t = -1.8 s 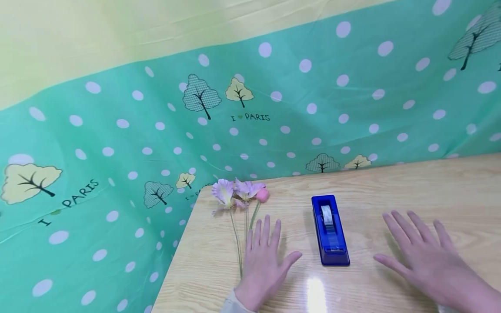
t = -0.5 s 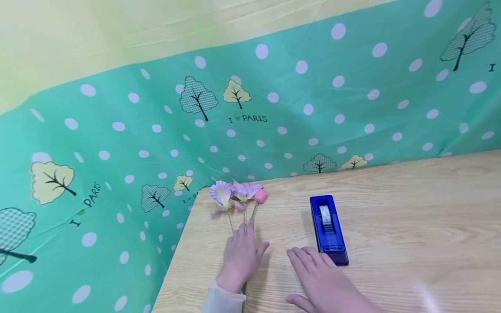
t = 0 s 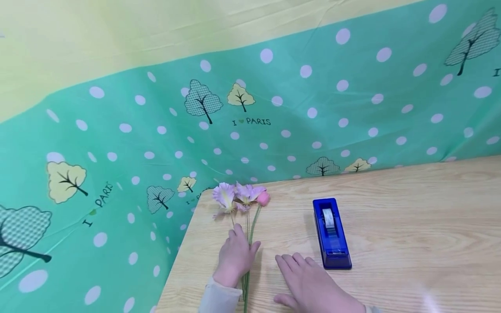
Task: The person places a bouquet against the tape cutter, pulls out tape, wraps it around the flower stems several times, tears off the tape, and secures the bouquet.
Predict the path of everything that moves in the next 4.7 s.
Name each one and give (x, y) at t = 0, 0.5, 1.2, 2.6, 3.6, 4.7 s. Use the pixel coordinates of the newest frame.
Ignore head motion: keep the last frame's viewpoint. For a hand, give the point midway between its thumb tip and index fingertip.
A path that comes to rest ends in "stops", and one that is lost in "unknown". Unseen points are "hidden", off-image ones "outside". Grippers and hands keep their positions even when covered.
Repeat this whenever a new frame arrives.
bouquet of pink and purple flowers: (245, 217) (244, 219) (245, 220) (251, 222) (248, 203) (229, 197)
left hand: (246, 238) (239, 243) (243, 253) (250, 253) (258, 235) (259, 235)
right hand: (272, 281) (259, 288) (248, 288) (251, 285) (260, 267) (255, 244)

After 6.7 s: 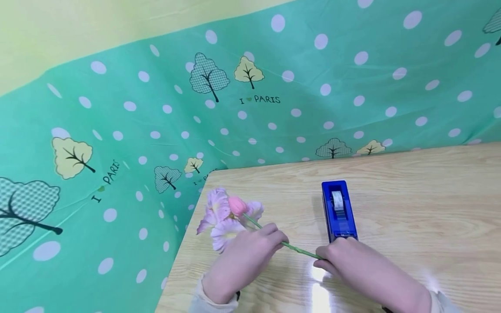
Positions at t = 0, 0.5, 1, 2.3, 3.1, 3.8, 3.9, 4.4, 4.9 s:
bouquet of pink and purple flowers: (250, 224) (255, 234) (259, 237) (274, 238) (278, 240) (282, 240) stops
left hand: (284, 249) (292, 254) (304, 255) (321, 249) (329, 252) (332, 252) (333, 252) (330, 249) (331, 248)
right hand: (319, 274) (330, 269) (342, 266) (369, 262) (369, 258) (352, 231) (349, 232) (344, 232) (342, 231)

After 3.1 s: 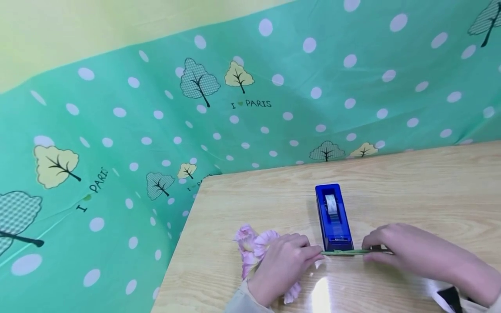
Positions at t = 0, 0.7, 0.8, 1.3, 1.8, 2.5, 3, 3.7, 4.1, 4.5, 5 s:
left hand: (322, 257) (325, 256) (326, 257) (323, 253) (324, 253) (329, 251) stops
right hand: (363, 262) (345, 234) (342, 236) (337, 236) (335, 235) (335, 231) (337, 240) (341, 254) (338, 255) (339, 257) (341, 259)

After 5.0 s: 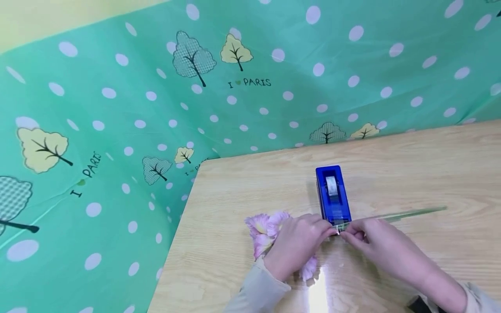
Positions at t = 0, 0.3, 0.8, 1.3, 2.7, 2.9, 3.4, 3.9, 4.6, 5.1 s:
right hand: (341, 242) (341, 242) (342, 244) (343, 244) (349, 236) (349, 230) (344, 234) (342, 235) (347, 231) (343, 234)

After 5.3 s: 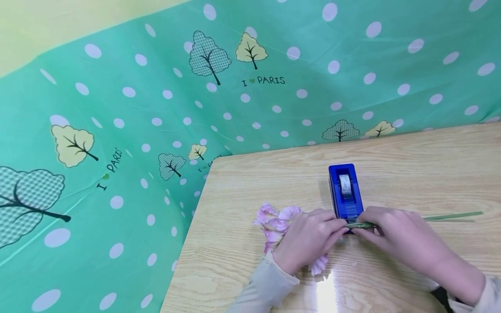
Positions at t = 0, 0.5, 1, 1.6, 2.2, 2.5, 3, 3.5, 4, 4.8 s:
bouquet of pink and purple flowers: (290, 223) (289, 224) (289, 222) (288, 223) (287, 226) (287, 227) (291, 226) (296, 226) (297, 226) (300, 229)
left hand: (346, 229) (349, 229) (347, 229) (346, 230) (346, 237) (347, 237) (347, 237) (347, 236) (351, 237) (351, 239)

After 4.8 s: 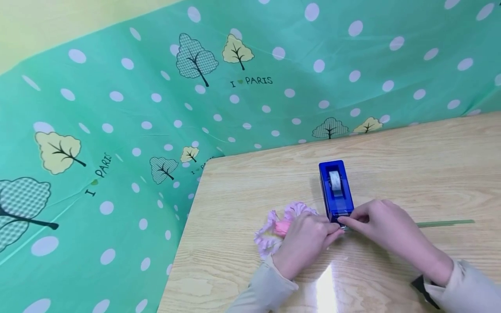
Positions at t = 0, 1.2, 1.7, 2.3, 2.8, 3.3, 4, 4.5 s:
right hand: (341, 227) (341, 225) (344, 233) (344, 228) (350, 216) (344, 235) (346, 241) (342, 241)

